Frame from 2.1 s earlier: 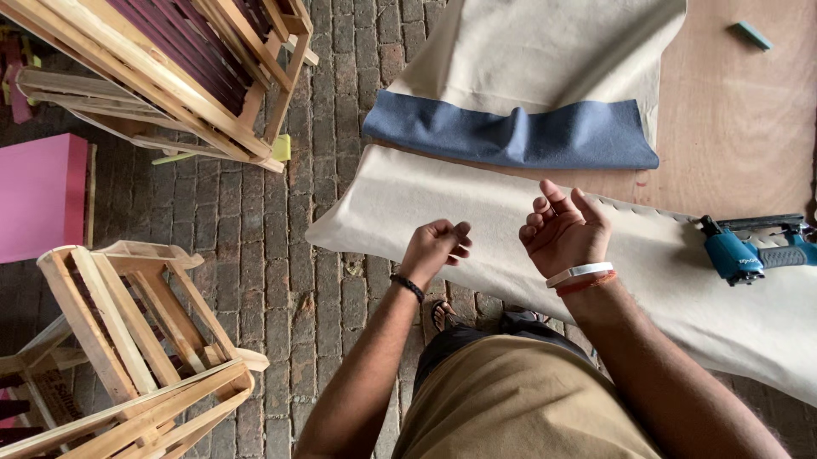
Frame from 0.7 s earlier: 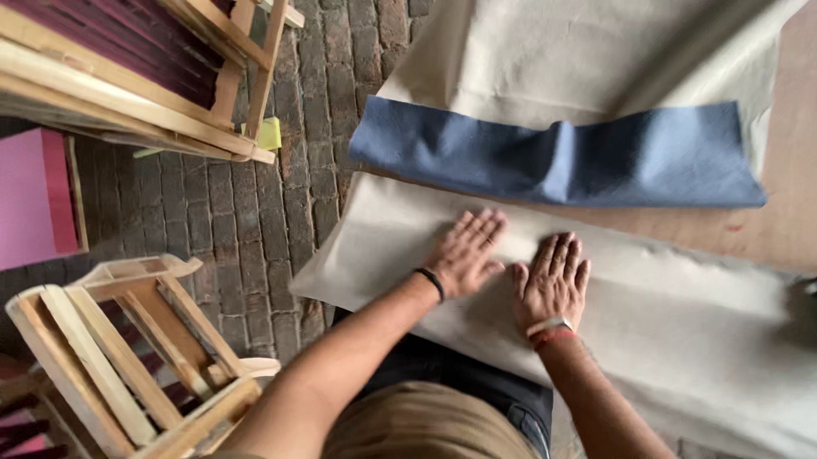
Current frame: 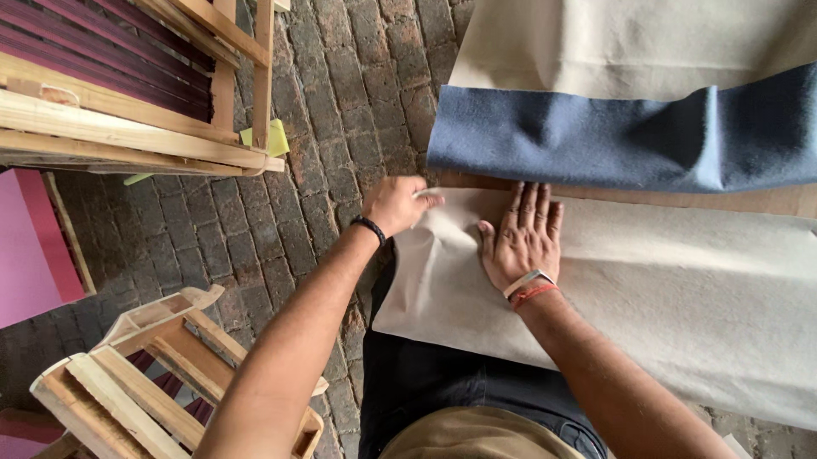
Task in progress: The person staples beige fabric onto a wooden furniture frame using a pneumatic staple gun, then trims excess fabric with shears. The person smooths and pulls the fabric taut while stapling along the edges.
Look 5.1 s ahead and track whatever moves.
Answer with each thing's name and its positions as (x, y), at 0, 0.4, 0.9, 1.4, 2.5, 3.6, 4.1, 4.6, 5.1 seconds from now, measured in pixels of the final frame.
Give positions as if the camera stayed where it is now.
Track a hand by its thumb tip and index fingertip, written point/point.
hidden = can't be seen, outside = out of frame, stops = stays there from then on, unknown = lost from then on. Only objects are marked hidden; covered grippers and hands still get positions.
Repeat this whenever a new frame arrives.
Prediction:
blue pneumatic staple gun: hidden hidden hidden hidden hidden outside (630, 161) (642, 162) (642, 162)
long beige fabric strip: (600, 280) (594, 291) (605, 300) (610, 303) (616, 293) (611, 287) (611, 287) (585, 302) (581, 298)
left hand: (445, 199)/(421, 202) (421, 193)/(416, 202) (430, 196)/(415, 199) (423, 247)/(431, 231) (445, 211)/(418, 210) (665, 360)/(678, 302) (531, 285)/(532, 233) (530, 285)/(532, 233) (487, 277)/(478, 230)
right hand: (481, 221)/(527, 179) (492, 249)/(527, 199) (490, 274)/(524, 231) (454, 276)/(506, 217) (448, 300)/(445, 229) outside (612, 193)/(625, 153) (427, 222)/(416, 181) (419, 209)/(427, 187)

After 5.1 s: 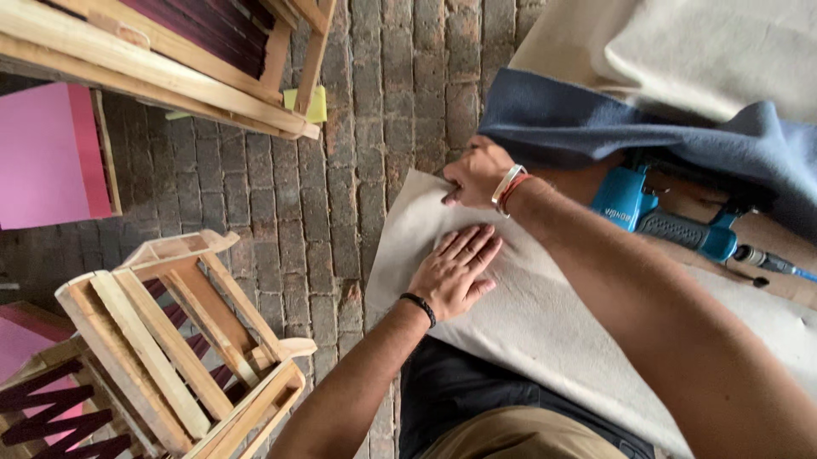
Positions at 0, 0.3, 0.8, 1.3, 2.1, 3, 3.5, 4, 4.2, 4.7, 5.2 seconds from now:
blue pneumatic staple gun: (666, 212) (666, 212) (666, 212) (543, 214) (512, 185) outside outside outside outside (812, 326) (778, 308)
long beige fabric strip: (581, 319) (586, 327) (634, 317) (638, 318) (678, 353) stops
blue air hose: (804, 274) (804, 274) (804, 274) (804, 274) (804, 274) (804, 274) (804, 274) outside outside outside outside
left hand: (493, 284)/(495, 237) (492, 266)/(492, 224) (495, 244)/(489, 201) (500, 230)/(490, 187) (500, 229)/(459, 177) (659, 379)/(682, 331) (669, 364)/(686, 319) (688, 358)/(706, 312) (697, 356)/(713, 311) (712, 354)/(722, 308) (627, 330)/(643, 297)
right hand: (444, 206)/(456, 186) (445, 205)/(455, 187) (647, 258)/(705, 188) (561, 247)/(557, 210) (528, 221)/(524, 184) (663, 387)/(708, 336) (789, 368)/outside outside outside outside outside/(805, 311)

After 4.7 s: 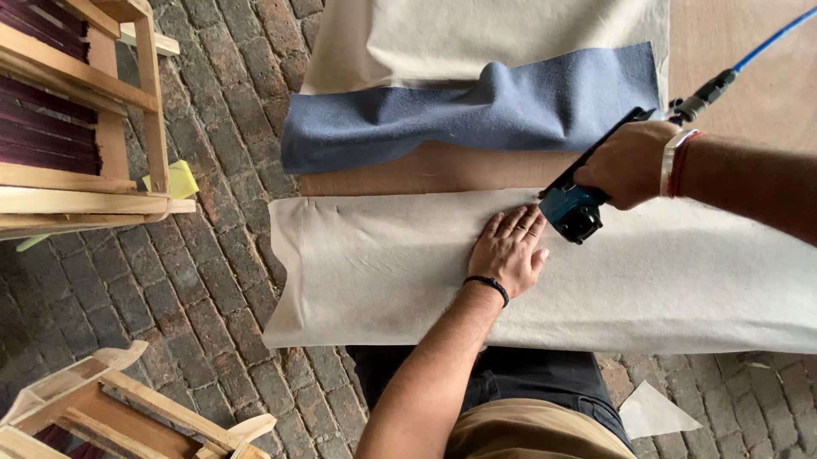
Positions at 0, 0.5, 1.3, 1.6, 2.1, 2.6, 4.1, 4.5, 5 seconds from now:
blue pneumatic staple gun: (585, 198) (556, 193) (486, 183) (452, 194) (391, 182) (430, 157) outside outside outside
blue air hose: (774, 38) (722, 35) (631, 45) (593, 19) (564, 90) (641, 188) outside (731, 455) outside
left hand: (546, 250)/(540, 212) (483, 260)/(486, 228) (437, 260)/(433, 228) (432, 245)/(428, 216) (434, 243)/(429, 213) (437, 251)/(433, 220) (512, 296)/(515, 245) (527, 305)/(521, 250) (584, 353)/(572, 291)
right hand: (613, 190)/(599, 190) (587, 183)/(572, 188) (511, 181)/(500, 179) (479, 179)/(469, 180) (409, 185)/(401, 175) (439, 184)/(453, 167) outside outside outside

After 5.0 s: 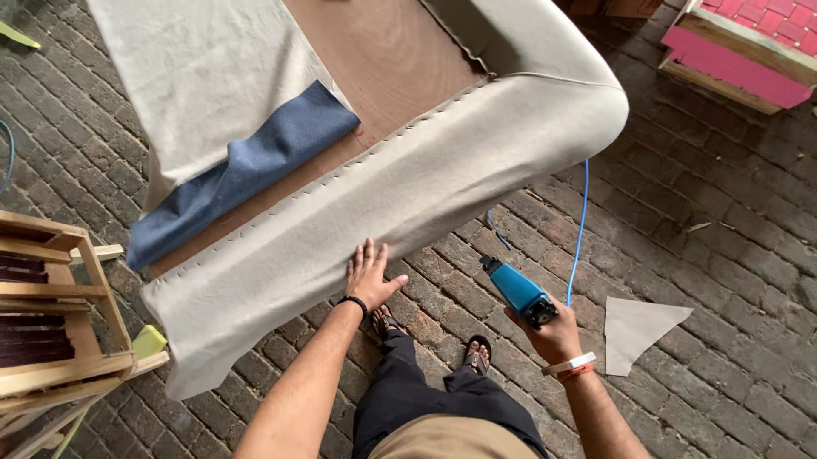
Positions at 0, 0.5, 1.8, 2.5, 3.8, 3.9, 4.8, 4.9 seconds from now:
blue pneumatic staple gun: (521, 293) (515, 243) (533, 104) (528, 123) (512, 249) (507, 255) (454, 261) (454, 262)
blue air hose: (582, 229) (585, 222) outside outside (647, 161) (651, 166) (546, 126) (555, 125)
left hand: (408, 277)/(380, 240) (379, 253)/(354, 226) (467, 183)/(453, 172) (473, 179)/(467, 165) (433, 217)/(412, 190) (431, 216)/(410, 189) (433, 189)/(403, 170) (436, 190)/(405, 171)
right hand: (508, 311)/(521, 295) (498, 262)/(509, 253) (545, 114)/(532, 85) (532, 125)/(525, 106) (522, 264)/(517, 238) (521, 267)/(512, 244) (453, 270)/(444, 254) (454, 269)/(444, 256)

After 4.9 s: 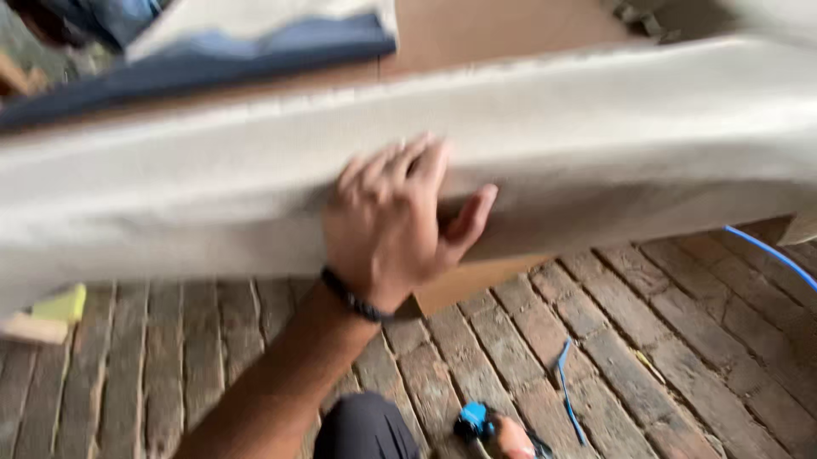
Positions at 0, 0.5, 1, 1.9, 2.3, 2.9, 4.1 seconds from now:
blue pneumatic staple gun: (485, 425) (709, 408) (794, 58) (812, 60) stops
long beige fabric strip: (421, 147) (421, 147) (421, 147) (388, 209) (411, 223) (405, 162) (435, 180)
blue air hose: (774, 252) outside outside outside stops
left hand: (493, 183)/(442, 135) (499, 190)/(452, 149) (505, 200)/(463, 135) (559, 147)/(569, 102) (556, 215)/(564, 115) (491, 176)/(510, 120) (484, 189)/(504, 132)
right hand: (479, 437)/(471, 403) outside/(773, 393) (782, 64)/outside (562, 252)/(528, 202) (547, 254)/(545, 230) (508, 220)/(505, 188) (527, 260)/(502, 276)

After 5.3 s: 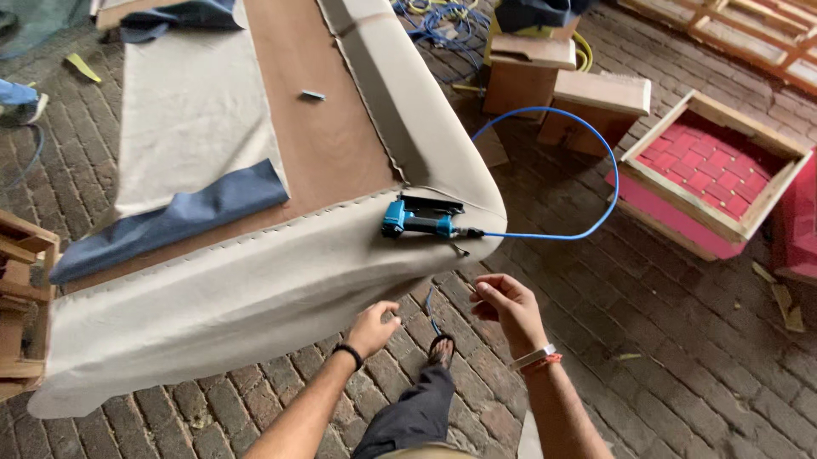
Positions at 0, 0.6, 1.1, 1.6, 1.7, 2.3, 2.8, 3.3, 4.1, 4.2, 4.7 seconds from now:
blue air hose: (613, 166) (617, 178) (464, 78) (534, 44) stops
left hand: (399, 319)/(396, 304) (540, 253)/(538, 248) (423, 159)/(419, 165) (452, 115)/(446, 112) (469, 87)/(467, 84) outside outside outside outside outside outside
right hand: (485, 285)/(477, 282) (602, 228)/(593, 228) (620, 110)/(612, 115) (572, 37)/(565, 44) (572, 14)/(565, 22) outside outside outside outside outside outside

